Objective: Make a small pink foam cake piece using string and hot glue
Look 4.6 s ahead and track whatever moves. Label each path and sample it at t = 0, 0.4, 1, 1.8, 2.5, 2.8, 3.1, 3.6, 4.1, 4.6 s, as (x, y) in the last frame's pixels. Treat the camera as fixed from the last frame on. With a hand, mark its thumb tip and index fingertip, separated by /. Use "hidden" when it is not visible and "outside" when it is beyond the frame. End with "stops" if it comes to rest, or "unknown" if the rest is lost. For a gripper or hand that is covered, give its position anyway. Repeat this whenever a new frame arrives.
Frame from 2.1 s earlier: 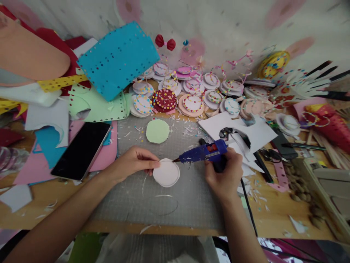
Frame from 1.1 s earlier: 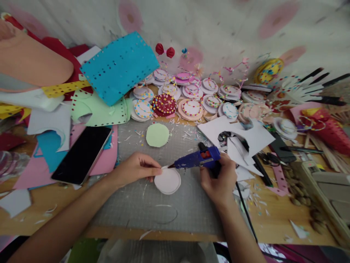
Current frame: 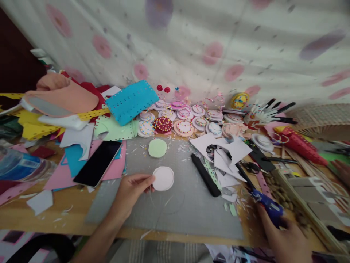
pale pink foam disc: (163, 178) (164, 178) (170, 192) (157, 209) (151, 195) (156, 206) (156, 209) (154, 213) stops
thin white string: (166, 201) (182, 212) (186, 214) (192, 222) (177, 233) (166, 233) (164, 235) (164, 242) stops
left hand: (157, 178)/(156, 183) (155, 184)/(156, 184) (159, 198)/(159, 200) (153, 241)/(159, 188) (154, 211)/(146, 178) (160, 231)/(153, 187) (158, 251)/(150, 190) (154, 260)/(148, 192) outside/(149, 194) outside/(149, 194)
right hand: (259, 208)/(271, 222) (210, 230)/(231, 205) (166, 216)/(188, 186) (167, 243)/(177, 206) (192, 238)/(190, 244) (173, 240)/(160, 232) (177, 243)/(161, 241) (181, 245)/(165, 246) (180, 247)/(164, 248) (178, 247)/(162, 248)

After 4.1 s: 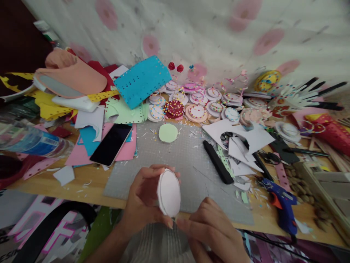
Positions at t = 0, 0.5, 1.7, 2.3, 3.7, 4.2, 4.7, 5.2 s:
pale pink foam disc: (169, 194) (169, 194) (170, 194) (171, 194) (173, 192) (172, 195) (176, 183) (172, 175)
thin white string: (177, 220) (176, 220) (176, 220) (176, 220) (173, 213) (197, 177) (188, 180) (203, 190)
left hand: (173, 239)/(162, 175) (175, 240)/(162, 175) (175, 239)/(163, 175) (174, 238)/(164, 175) (170, 219)/(172, 173) (163, 223)/(172, 174) (165, 184)/(178, 175) (169, 176)/(166, 194)
right hand: (193, 226)/(178, 226) (192, 226)/(177, 226) (194, 225)/(178, 223) (192, 226)/(179, 226) (188, 221)/(172, 219) (184, 220)/(171, 221) (177, 206)/(168, 200) (170, 195)/(163, 185)

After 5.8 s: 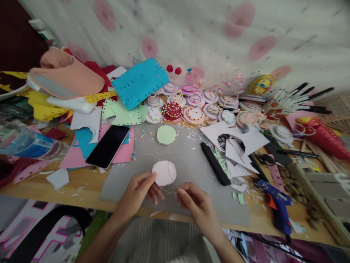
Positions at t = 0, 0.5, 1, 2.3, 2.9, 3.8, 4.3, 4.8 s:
pale pink foam disc: (164, 173) (166, 176) (166, 177) (166, 175) (166, 175) (171, 186) (172, 197) (156, 170)
thin white string: (174, 192) (180, 187) (182, 197) (184, 164) (172, 185) (183, 178) (184, 185) (167, 170)
left hand: (158, 174)/(160, 189) (162, 178)/(162, 194) (162, 179)/(161, 194) (159, 187)/(166, 184) (161, 185)/(162, 196) (167, 189)/(165, 207) (171, 195)/(161, 212) (153, 184)/(157, 190)
right hand: (179, 188)/(177, 197) (183, 181)/(183, 191) (186, 177)/(182, 180) (187, 167)/(180, 172) (178, 198)/(169, 195) (185, 209)/(175, 199) (185, 209)/(185, 213) (200, 190)/(193, 187)

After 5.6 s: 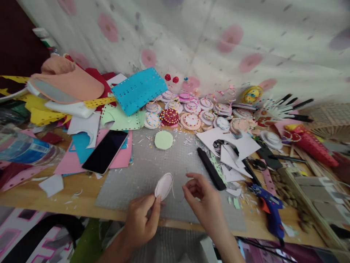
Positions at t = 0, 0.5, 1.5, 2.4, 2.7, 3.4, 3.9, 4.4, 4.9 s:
pale pink foam disc: (164, 186) (167, 191) (168, 193) (165, 189) (167, 189) (164, 185) (163, 183) (163, 183) (162, 187)
thin white string: (173, 186) (178, 179) (173, 177) (176, 176) (175, 177) (176, 174) (173, 174) (176, 178) (172, 180)
left hand: (158, 201)/(163, 208) (164, 196)/(165, 216) (165, 200)/(166, 217) (164, 193)/(160, 213) (164, 194)/(163, 213) (160, 191)/(161, 208) (161, 196)/(163, 205) (160, 190)/(163, 206) (160, 192)/(158, 210)
right hand: (184, 185)/(186, 176) (186, 183)/(179, 180) (176, 177)/(185, 179) (182, 181)/(173, 178) (180, 184)/(171, 181) (187, 178)/(182, 167) (182, 190)/(184, 194) (186, 192)/(176, 181) (185, 188)/(182, 180)

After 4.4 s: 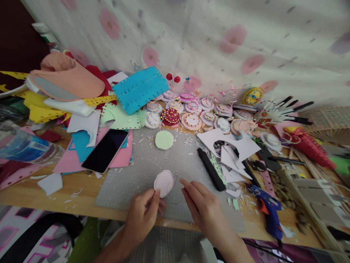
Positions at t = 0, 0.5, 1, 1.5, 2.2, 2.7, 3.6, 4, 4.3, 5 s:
pale pink foam disc: (164, 183) (163, 187) (163, 189) (164, 192) (161, 189) (163, 190) (176, 165) (178, 159) (183, 158) (184, 160)
thin white string: (177, 178) (172, 180) (180, 184) (174, 181) (177, 205) (178, 187) (179, 159) (180, 154) (185, 156) (185, 160)
left hand: (161, 190)/(163, 206) (161, 192)/(159, 210) (160, 192)/(157, 210) (163, 194)/(158, 214) (159, 190)/(154, 208) (160, 192)/(155, 209) (176, 173)/(178, 185) (149, 156)/(149, 158) (116, 149)/(100, 138) (122, 142)/(102, 139)
right hand: (187, 193)/(177, 181) (186, 188)/(182, 180) (184, 188)/(182, 187) (185, 189)/(171, 185) (197, 191)/(188, 182) (184, 208)/(178, 208) (183, 167)/(184, 175) (186, 158)/(186, 167) (188, 158)/(189, 167) (163, 188)/(161, 181)

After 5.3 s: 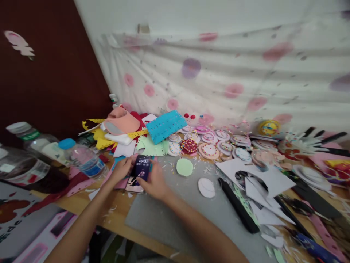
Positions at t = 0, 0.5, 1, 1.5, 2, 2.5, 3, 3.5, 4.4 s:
left hand: (135, 156)/(135, 165) (129, 158)/(131, 163) (122, 158)/(126, 164) (120, 159)/(124, 163) (120, 160)/(124, 164) (121, 160)/(126, 165) (121, 162)/(125, 163) (120, 162)/(125, 163) (121, 167)/(125, 165)
right hand: (139, 179)/(149, 161) (134, 187)/(147, 163) (134, 183)/(148, 162) (155, 169)/(150, 163) (141, 178)/(137, 175) (142, 178)/(139, 174) (142, 178)/(138, 170) (144, 178)/(139, 171) (145, 178)/(140, 170)

